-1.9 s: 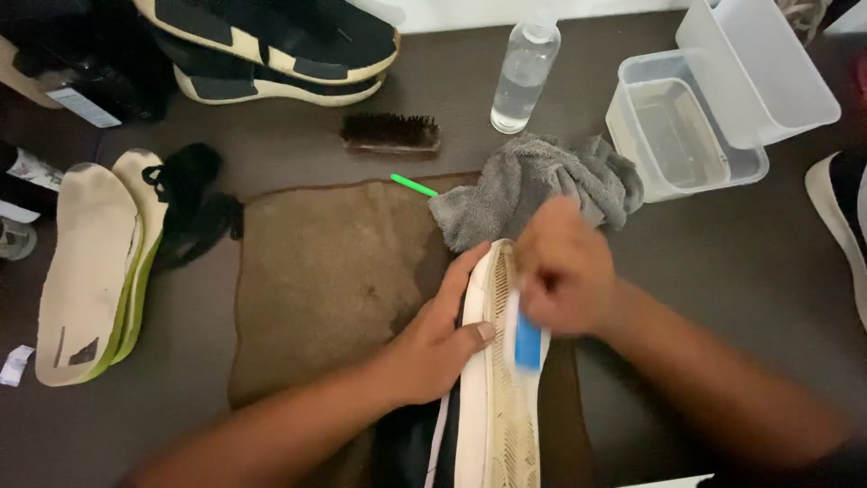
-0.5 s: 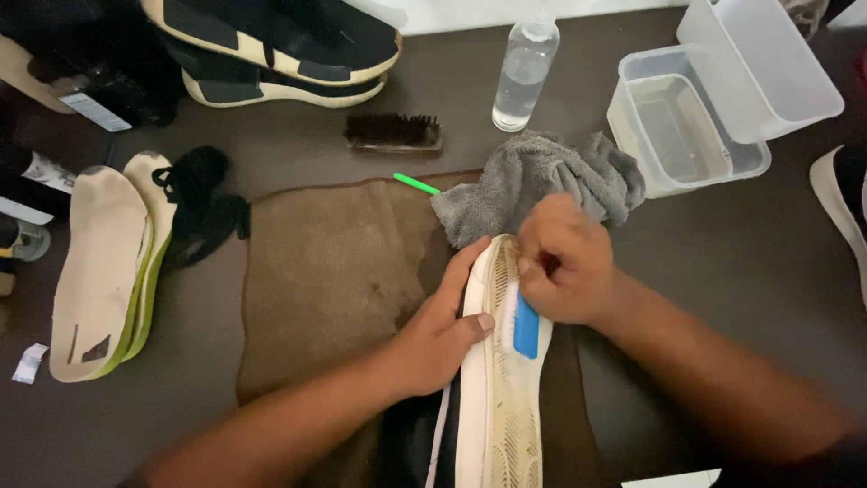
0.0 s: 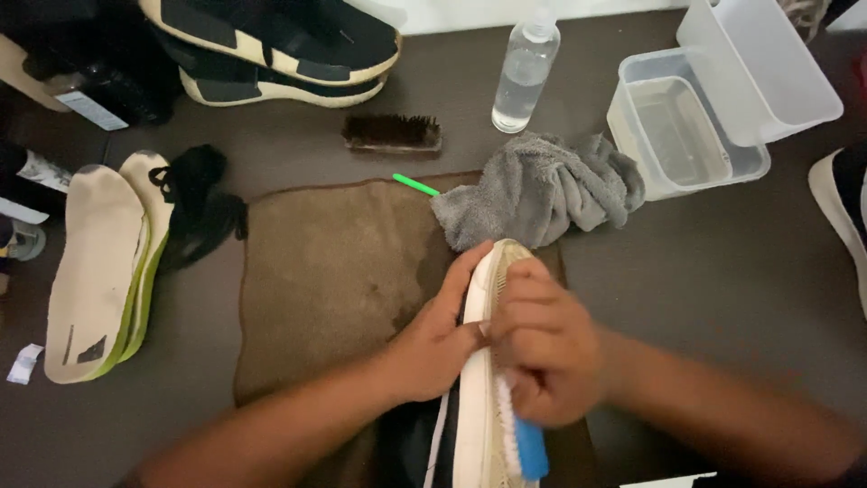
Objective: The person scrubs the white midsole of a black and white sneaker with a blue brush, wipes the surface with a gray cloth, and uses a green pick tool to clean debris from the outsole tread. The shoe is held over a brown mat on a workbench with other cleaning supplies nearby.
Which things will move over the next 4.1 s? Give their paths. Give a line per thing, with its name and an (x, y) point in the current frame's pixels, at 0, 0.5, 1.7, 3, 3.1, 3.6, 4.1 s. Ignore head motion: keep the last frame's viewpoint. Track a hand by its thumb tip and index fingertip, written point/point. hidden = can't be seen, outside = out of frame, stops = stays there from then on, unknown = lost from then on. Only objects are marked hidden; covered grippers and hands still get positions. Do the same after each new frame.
blue scrub brush with white bristles: (524, 434) (529, 350) (533, 383) (533, 398) (538, 341) (525, 396) (541, 317)
right hand: (496, 374)/(504, 366) (516, 291)/(528, 295) (514, 330)/(524, 332) (512, 351)/(525, 344) (518, 286)/(533, 292) (503, 338)/(518, 337) (530, 268)/(540, 272)

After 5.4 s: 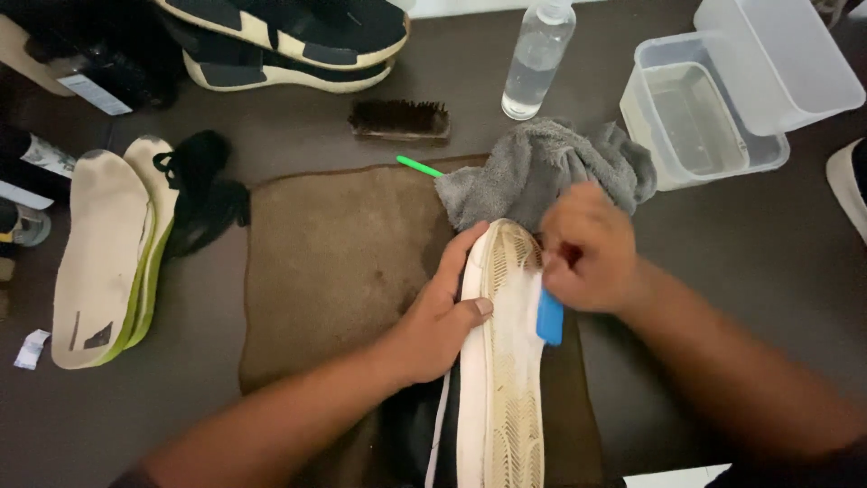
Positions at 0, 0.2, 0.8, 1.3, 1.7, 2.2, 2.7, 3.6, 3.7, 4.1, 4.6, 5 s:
blue scrub brush with white bristles: (549, 302) (550, 364) (543, 380) (543, 322) (532, 363) (534, 310) (523, 364) (524, 378) (525, 385) (524, 324) (519, 395) (523, 342)
right hand: (539, 249)/(549, 259) (528, 304)/(536, 311) (518, 326)/(532, 326) (527, 265)/(542, 273) (513, 299)/(525, 304) (529, 258)/(535, 266) (510, 306)/(531, 307) (513, 314)/(524, 316) (510, 329)/(518, 330) (524, 266)/(530, 273) (499, 324)/(514, 332) (517, 276)/(525, 281)

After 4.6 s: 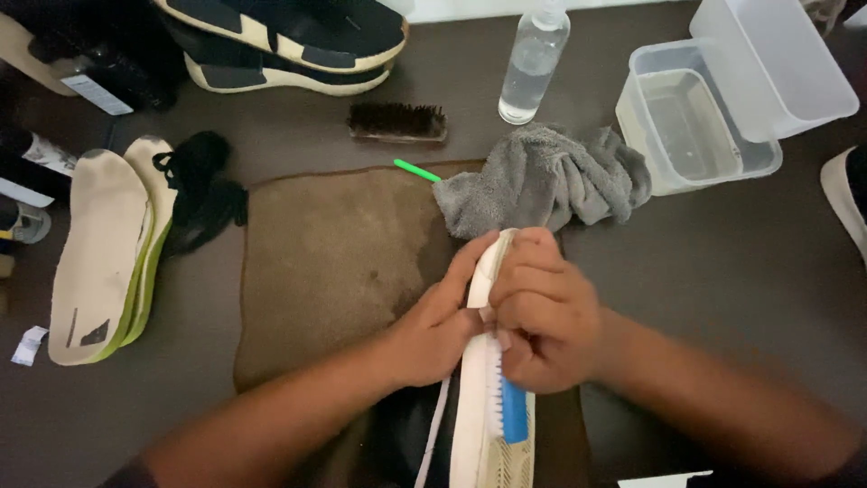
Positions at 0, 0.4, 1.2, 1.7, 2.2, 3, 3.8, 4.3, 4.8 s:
blue scrub brush with white bristles: (509, 397) (515, 344) (515, 334) (525, 299) (510, 375) (529, 290) (522, 332) (524, 331) (523, 349)
left hand: (484, 296)/(487, 227) (483, 296)/(488, 225) (480, 287)/(492, 228) (477, 286)/(491, 229) (471, 288)/(485, 229) (469, 287)/(484, 231) (475, 289)/(488, 232) stops
right hand: (490, 325)/(506, 335) (509, 278)/(518, 283) (510, 276)/(517, 285) (526, 237)/(538, 256) (494, 316)/(504, 319) (524, 234)/(535, 245) (509, 276)/(519, 281) (514, 277)/(525, 279) (520, 292)/(525, 289)

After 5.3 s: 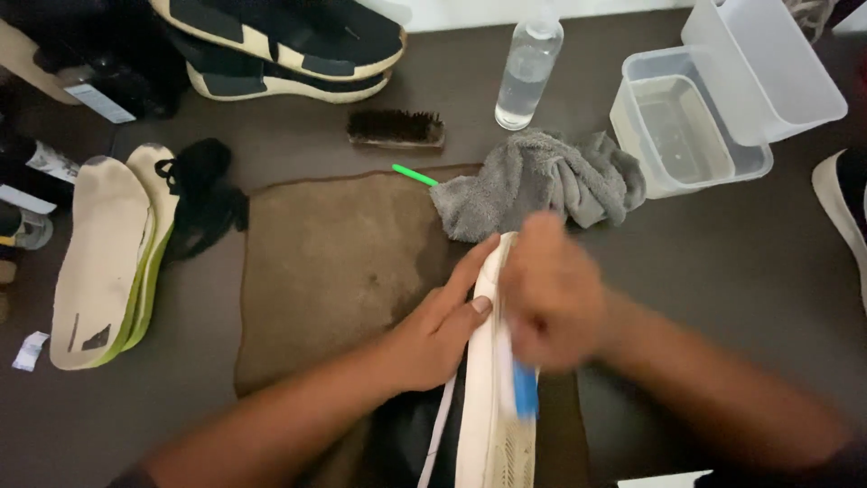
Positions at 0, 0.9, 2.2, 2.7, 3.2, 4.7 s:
blue scrub brush with white bristles: (520, 373) (518, 375) (518, 344) (522, 282) (523, 313) (533, 291)
right hand: (511, 323)/(519, 314) (497, 316)/(518, 312) (505, 288)/(519, 291) (529, 219)/(536, 238) (515, 254)/(522, 264) (529, 236)/(538, 245)

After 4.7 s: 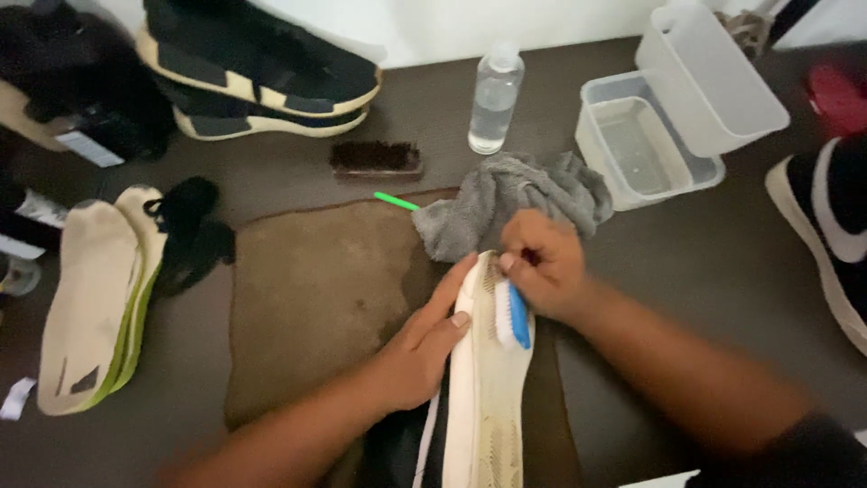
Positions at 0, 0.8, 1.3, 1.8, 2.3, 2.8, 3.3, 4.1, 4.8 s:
black sneaker with white sole: (469, 393) (476, 394) (473, 393) (462, 389) (466, 380) stops
blue scrub brush with white bristles: (512, 305) (518, 307) (516, 309) (514, 309) (504, 316) (504, 291) (489, 326) (494, 300) (492, 267)
left hand: (462, 316)/(473, 260) (459, 314)/(468, 259) (459, 315)/(468, 261) (438, 296)/(441, 240) (447, 298)/(446, 239) (457, 297)/(446, 236) (450, 296)/(443, 238) (449, 299)/(447, 240) (454, 303)/(453, 246)
right hand: (504, 253)/(515, 262) (505, 259)/(510, 274) (507, 258)/(510, 275) (506, 257)/(522, 280) (481, 267)/(517, 279) (471, 243)/(514, 249) (460, 294)/(488, 284) (483, 247)/(504, 258) (482, 220)/(504, 231)

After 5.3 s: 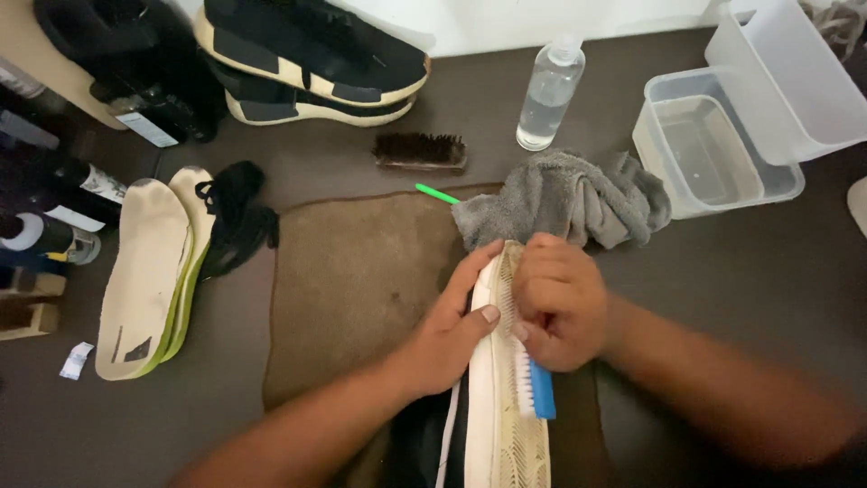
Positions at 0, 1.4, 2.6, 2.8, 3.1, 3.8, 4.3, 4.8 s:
black sneaker with white sole: (490, 385) (479, 367) (483, 373) (481, 371) stops
blue scrub brush with white bristles: (534, 375) (506, 255) (498, 255) (492, 327) (495, 296) (492, 306) (496, 256) (489, 313)
left hand: (485, 301)/(490, 237) (456, 266)/(460, 224) (457, 270)/(464, 225) (461, 270)/(464, 221) (461, 269)/(464, 226) (457, 273)/(464, 226) (450, 267)/(459, 224) (461, 270)/(464, 221)
right hand: (508, 329)/(536, 323) (476, 227)/(522, 228) (476, 213)/(495, 222) (453, 272)/(474, 276) (461, 248)/(476, 256) (464, 254)/(473, 263) (482, 205)/(499, 217) (457, 260)/(470, 261)

